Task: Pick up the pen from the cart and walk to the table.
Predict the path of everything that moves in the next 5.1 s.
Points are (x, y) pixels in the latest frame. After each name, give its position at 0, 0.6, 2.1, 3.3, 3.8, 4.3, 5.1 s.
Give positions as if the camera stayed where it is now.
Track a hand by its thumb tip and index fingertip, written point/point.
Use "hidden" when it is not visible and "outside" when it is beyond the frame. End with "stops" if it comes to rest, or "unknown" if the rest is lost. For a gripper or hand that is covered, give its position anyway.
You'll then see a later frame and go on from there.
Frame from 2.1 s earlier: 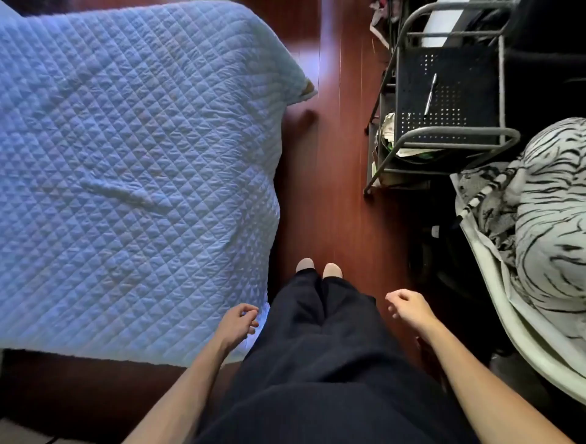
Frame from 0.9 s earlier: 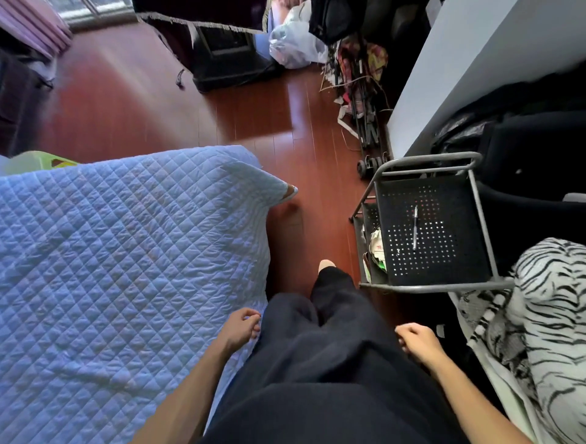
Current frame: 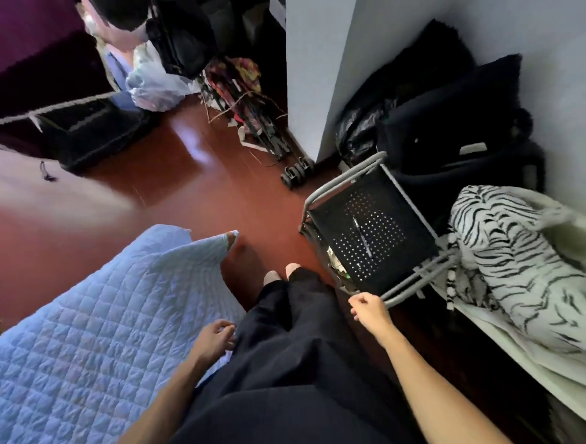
pen barrel with black grip: (364, 242) (364, 239) (305, 246) (200, 144) (128, 90) (44, 58) outside
clear pen cap with clip: (356, 222) (357, 223) (287, 222) (188, 123) (111, 78) (28, 47) outside
left hand: (229, 332)/(235, 335) (246, 296)/(250, 301) (219, 341)/(226, 340) (107, 207)/(114, 205) (72, 199)/(79, 196) (7, 168)/(5, 161) outside
right hand: (354, 305)/(351, 309) (364, 245)/(363, 247) (294, 240)/(291, 239) (172, 123)/(169, 122) (91, 64)/(89, 66) outside outside

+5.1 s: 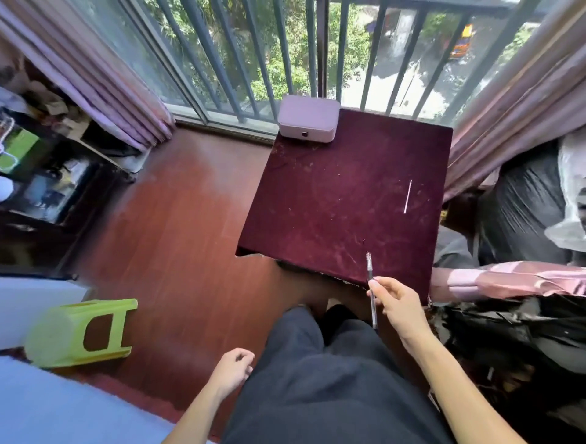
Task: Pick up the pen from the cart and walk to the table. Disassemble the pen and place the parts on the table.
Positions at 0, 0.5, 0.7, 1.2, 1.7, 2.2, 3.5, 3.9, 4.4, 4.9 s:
pen barrel with black grip: (372, 296) (348, 256) (343, 246) (321, 231) (318, 239) (325, 231) (325, 224) (321, 220) (312, 209) (313, 210)
clear pen cap with clip: (369, 262) (356, 227) (352, 220) (328, 209) (327, 226) (330, 226) (330, 224) (332, 209) (324, 181) (326, 181)
small metal pen tip cone: hidden hidden hidden hidden hidden hidden hidden (322, 218) (313, 207) (314, 207)
left hand: (247, 363)/(252, 369) (246, 269)/(248, 273) (278, 240)/(280, 244) (327, 216)/(330, 222) (324, 231)/(329, 232) (324, 231)/(331, 233) (325, 224)/(332, 229) (320, 218)/(324, 225) (311, 209)/(316, 213) (312, 212)/(317, 213)
right hand: (372, 285)/(368, 285) (351, 246)/(349, 244) (346, 238)/(344, 235) (321, 232)/(323, 224) (330, 224)/(329, 221) (331, 227)/(327, 226) (330, 226)/(325, 229) (333, 208)/(329, 209) (326, 178)/(324, 178) (333, 180)/(330, 182)

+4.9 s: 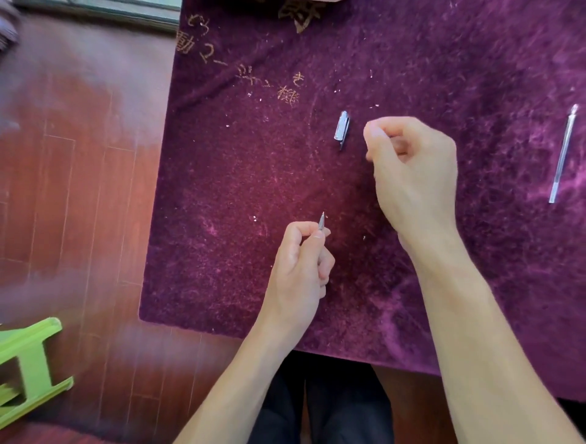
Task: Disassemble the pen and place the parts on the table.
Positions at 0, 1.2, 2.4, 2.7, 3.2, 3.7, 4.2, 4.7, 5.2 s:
pen barrel with black grip: (320, 228) (381, 262) (385, 259) (385, 253) (380, 253) (359, 229) (337, 206) (337, 205) (356, 211)
small metal pen tip cone: (322, 220) (390, 260) (394, 254) (398, 244) (391, 242) (385, 172) (361, 126) (361, 133) (361, 133)
thin ink refill: hidden hidden hidden hidden hidden (365, 216) (342, 196) (342, 195) (361, 199)
left hand: (318, 236)/(332, 238) (375, 267)/(387, 266) (375, 263)/(387, 263) (374, 258)/(387, 259) (371, 259)/(384, 257) (350, 237)/(363, 233) (328, 214)/(340, 213) (330, 213)/(341, 211) (347, 219)/(359, 217)
right hand: (376, 129)/(364, 134) (406, 255)/(388, 253) (399, 249)/(389, 245) (415, 240)/(401, 227) (405, 239)/(393, 238) (397, 171)/(391, 168) (367, 130)/(362, 122) (365, 136)/(360, 129) (402, 170)/(398, 163)

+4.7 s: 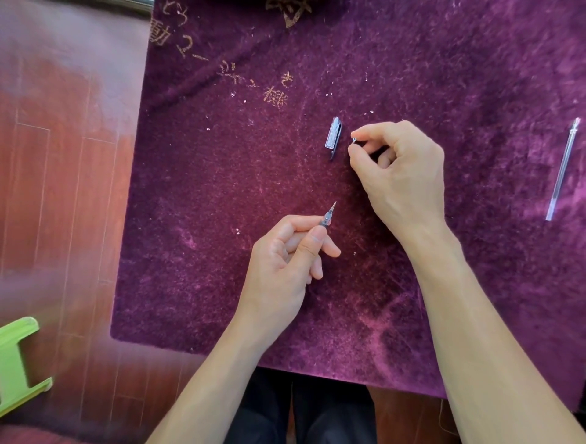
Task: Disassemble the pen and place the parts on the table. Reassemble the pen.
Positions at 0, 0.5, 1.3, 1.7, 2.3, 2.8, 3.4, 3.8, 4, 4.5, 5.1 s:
pen barrel with black grip: (326, 221) (346, 229) (388, 268) (382, 261) (388, 241) (401, 244) (416, 238) (420, 234) (421, 228) (412, 229) (394, 240)
thin ink refill: (332, 208) (356, 217) (402, 263) (428, 233) (501, 154) (544, 177) (546, 169) stops
thin ink refill: (562, 169) (562, 169) (562, 169) (562, 169) (562, 169) (562, 169) outside (582, 173) (577, 173) (492, 187) (455, 200)
left hand: (318, 230)/(330, 227) (337, 238)/(349, 235) (379, 276)/(391, 273) (372, 268)/(384, 265) (380, 249)/(393, 245) (393, 252)/(408, 247) (409, 246)/(422, 242) (410, 241)/(428, 239) (412, 234)/(430, 232) (403, 236)/(419, 232) (385, 246)/(400, 243)
right hand: (358, 145)/(353, 136) (397, 187)/(393, 180) (405, 260)/(398, 259) (442, 192)/(430, 200) (511, 91)/(499, 99) (548, 124)/(539, 126) (579, 118)/(584, 138) (580, 124)/(581, 139) outside/(585, 136) (515, 142)/(507, 155) (487, 158)/(480, 166)

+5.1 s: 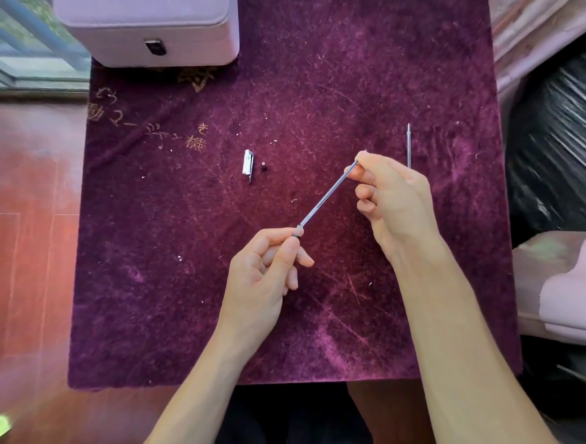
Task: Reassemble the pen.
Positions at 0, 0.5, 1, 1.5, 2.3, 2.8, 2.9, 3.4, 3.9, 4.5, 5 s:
pen barrel with black grip: (298, 233) (295, 239) (299, 239) (298, 245) (284, 243) (252, 237) (247, 233) (238, 219) (262, 212) (273, 217) (281, 232)
small metal pen tip cone: (264, 166) (264, 166) (264, 166) (264, 166) (264, 166) (264, 166) (264, 166) (262, 163) (269, 184) (280, 200) (286, 219)
thin ink refill: (331, 191) (321, 201) (310, 199) (302, 220) (274, 237) (228, 224) (220, 220) (208, 198) (243, 189) (262, 199) hidden
left hand: (291, 240)/(303, 236) (289, 247)/(301, 243) (292, 246)/(306, 243) (292, 252)/(304, 248) (277, 251)/(291, 246) (247, 244)/(259, 238) (241, 241)/(254, 235) (231, 225)/(244, 220) (256, 218)/(268, 212) (269, 223)/(282, 218) (275, 234)/(291, 231)
right hand: (358, 158)/(353, 164) (357, 161)/(349, 170) (340, 159)/(333, 163) (327, 183)/(322, 187) (297, 230)/(288, 231) (279, 197)/(273, 195) (271, 178)/(270, 170) (266, 160)/(264, 162) (278, 179)/(269, 171) (288, 200)/(281, 188) (294, 219)/(286, 205)

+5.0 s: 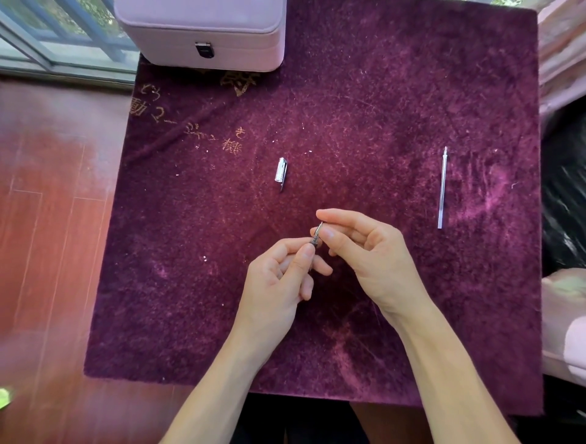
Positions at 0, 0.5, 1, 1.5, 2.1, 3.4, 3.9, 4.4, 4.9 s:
pen barrel with black grip: (313, 244) (318, 251) (315, 249) (310, 253) (314, 254) (269, 243) (250, 234) (290, 237) (332, 264)
clear pen cap with clip: (281, 171) (281, 171) (281, 171) (281, 171) (281, 171) (281, 171) (281, 167) (322, 194) (360, 230)
small metal pen tip cone: (318, 232) (322, 244) (319, 239) (315, 242) (317, 245) (274, 222) (254, 214) (299, 217) (343, 245)
left hand: (307, 246)/(323, 245) (313, 251)/(328, 251) (309, 252)/(326, 251) (304, 256)/(321, 254) (307, 257)/(325, 257) (269, 252)/(279, 233) (246, 241)/(257, 228) (284, 244)/(297, 237) (324, 271)/(338, 264)
right hand: (326, 233)/(320, 218) (326, 238)/(319, 243) (329, 236)/(313, 238) (318, 239)/(310, 245) (321, 240)/(308, 246) (294, 199)/(297, 185) (267, 164)/(278, 149) (321, 179)/(326, 177) (365, 222)/(370, 219)

